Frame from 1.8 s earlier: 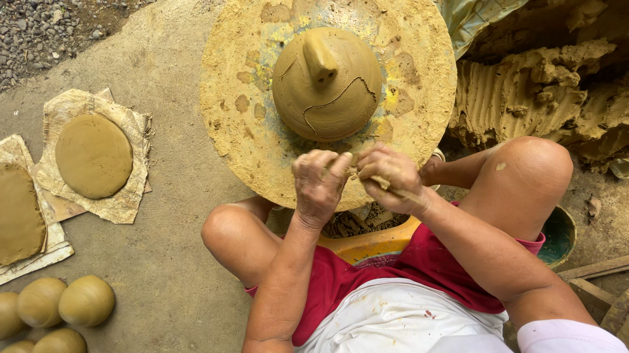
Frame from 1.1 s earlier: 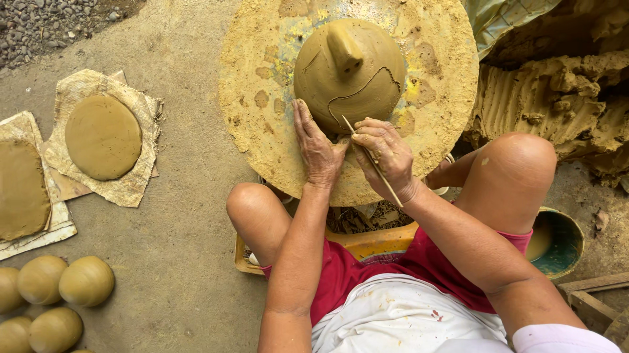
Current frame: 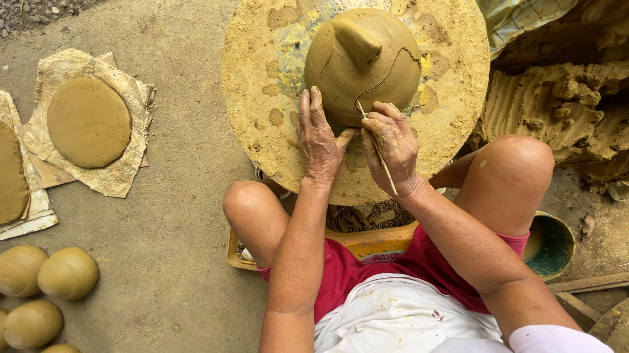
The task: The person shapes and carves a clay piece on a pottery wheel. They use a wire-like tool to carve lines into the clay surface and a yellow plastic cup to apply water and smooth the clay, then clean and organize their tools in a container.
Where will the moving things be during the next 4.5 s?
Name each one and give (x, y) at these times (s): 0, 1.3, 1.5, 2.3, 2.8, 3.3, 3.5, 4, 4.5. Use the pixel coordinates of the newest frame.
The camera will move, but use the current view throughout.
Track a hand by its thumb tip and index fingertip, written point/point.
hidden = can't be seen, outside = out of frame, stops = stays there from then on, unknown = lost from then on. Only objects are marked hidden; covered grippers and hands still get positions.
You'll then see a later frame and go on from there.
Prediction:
thin wooden carving stick: (377, 148) (387, 151) (391, 152) (395, 158) (394, 160) (393, 162) (394, 163) (416, 180) (466, 113)
left hand: (356, 132)/(313, 88) (358, 129)/(312, 90) (357, 130)/(312, 90) (356, 130)/(312, 89) (355, 129)/(310, 87) (349, 130)/(309, 86) (346, 131)/(309, 86) (373, 154)/(328, 102) (365, 147)/(306, 94)
right hand: (364, 129)/(367, 121) (377, 134)/(375, 127) (380, 133)/(380, 126) (386, 142)/(384, 138) (385, 144)/(382, 139) (385, 148)/(381, 141) (386, 147)/(383, 143) (390, 164)/(390, 163) (442, 99)/(449, 90)

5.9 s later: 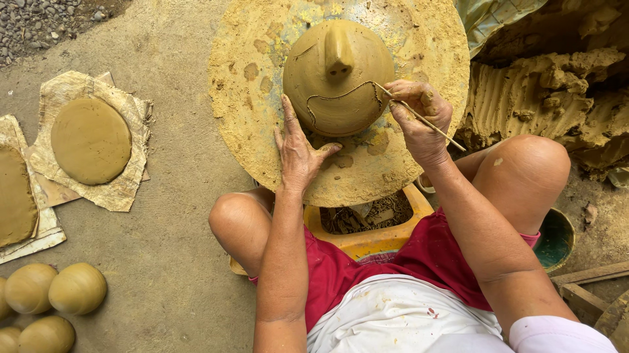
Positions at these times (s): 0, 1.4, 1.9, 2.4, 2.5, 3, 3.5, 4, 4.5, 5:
thin wooden carving stick: (420, 117) (419, 120) (421, 126) (423, 130) (422, 132) (411, 145) stops
left hand: (343, 149)/(281, 98) (341, 148)/(281, 99) (340, 148)/(281, 98) (340, 148)/(280, 98) (340, 148)/(280, 99) (342, 149)/(282, 102) (350, 157)/(286, 108) (359, 161)/(299, 114) (363, 167)/(304, 120) (369, 173)/(311, 123)
right hand: (392, 106)/(395, 98) (392, 109)/(393, 104) (396, 115)/(396, 110) (400, 118)/(399, 115) (397, 121)/(398, 117) (396, 128)/(396, 125) (396, 129)/(395, 123) stops

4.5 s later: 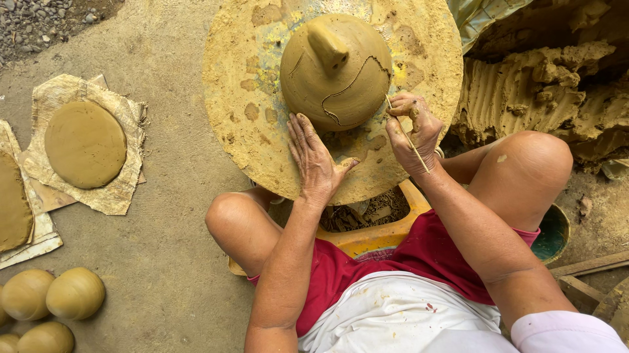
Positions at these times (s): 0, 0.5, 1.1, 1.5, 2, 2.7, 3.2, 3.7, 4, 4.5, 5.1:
thin wooden carving stick: (407, 134) (405, 136) (398, 138) (394, 138) (392, 138) (390, 143) (389, 145) (388, 145) (386, 147) stops
left hand: (359, 162)/(299, 116) (365, 168)/(306, 119) (374, 172)/(310, 117) (377, 169)/(313, 116) (390, 168)/(317, 117) (392, 167)/(319, 114) (392, 169)/(318, 115) (392, 173)/(321, 114) stops
right hand: (394, 117)/(395, 113) (392, 120)/(393, 114) (386, 122)/(390, 114) (383, 121)/(389, 116) (382, 123)/(387, 116) (378, 125)/(383, 118) (376, 129)/(382, 121) (374, 128)/(381, 121) (372, 127)/(379, 122) (370, 130)/(378, 125) (367, 130)/(375, 126)

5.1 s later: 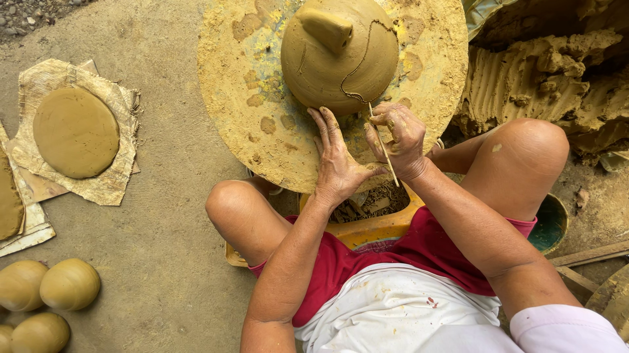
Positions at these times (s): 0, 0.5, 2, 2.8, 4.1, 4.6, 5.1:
thin wooden carving stick: (383, 145) (382, 144) hidden (546, 153) (437, 69) (436, 78) (476, 70)
round pottery wheel: (333, 63) (333, 63) (349, 78) (340, 70) (345, 67) stops
domed clay face piece: (340, 54) (340, 54) (349, 66) (343, 60) (347, 61) stops
left hand: (392, 173)/(319, 106) (388, 172)/(319, 105) (323, 155)/(285, 112) (323, 169)/(284, 121) (322, 171)/(287, 120) unknown
right hand: (368, 126)/(377, 121) (366, 124)/(374, 123) (530, 129)/(527, 128) (497, 128)/(504, 120) (394, 69)/(395, 63) (396, 71)/(396, 66) (422, 81)/(426, 77)

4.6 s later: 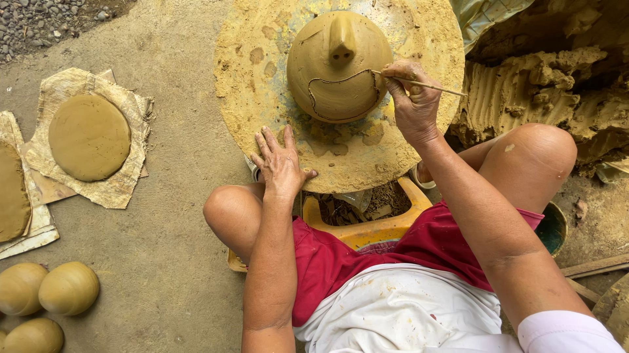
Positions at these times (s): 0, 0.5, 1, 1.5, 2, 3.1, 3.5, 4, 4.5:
thin wooden carving stick: (420, 83) (458, 77) (412, 98) stops
yellow-green plastic cup: hidden (619, 350) (619, 350) outside outside (288, 43) (264, 23) (259, 67) (276, 74)
round pottery wheel: (339, 76) (339, 76) (339, 76) (339, 76) (339, 76) (339, 76) (339, 76) (344, 97) (321, 50)
domed clay face piece: (340, 68) (340, 68) (340, 68) (340, 68) (340, 68) (340, 68) (340, 68) (348, 90) (329, 45)
right hand: (384, 78)/(383, 73) (409, 89)/(412, 85) (585, 157)/(498, 153) outside outside (287, 55)/(281, 12) (256, 44)/outside (412, 61)/(433, 17) (410, 54)/(432, 9)

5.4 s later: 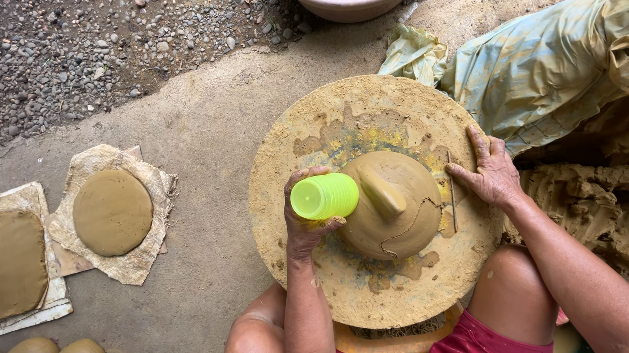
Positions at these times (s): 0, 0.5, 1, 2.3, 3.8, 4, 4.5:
yellow-green plastic cup: (324, 196) (324, 195) (323, 197) (320, 198) (427, 147) (463, 144) (474, 149)
domed clay face piece: (387, 205) (387, 205) (387, 205) (387, 205) (387, 205) (387, 205) (372, 213)
left hand: (345, 223)/(307, 172) (348, 216)/(307, 169) (347, 207)/(301, 180) (343, 205)/(297, 176) (446, 161)/(404, 76) (385, 164)/(357, 92) (274, 180)/(241, 173)
right hand: (448, 169)/(471, 126) (447, 171)/(470, 128) (448, 172)/(470, 128) (445, 174)/(471, 130) (485, 202)/(494, 85) (454, 183)/(473, 80) (470, 168)/(507, 101)

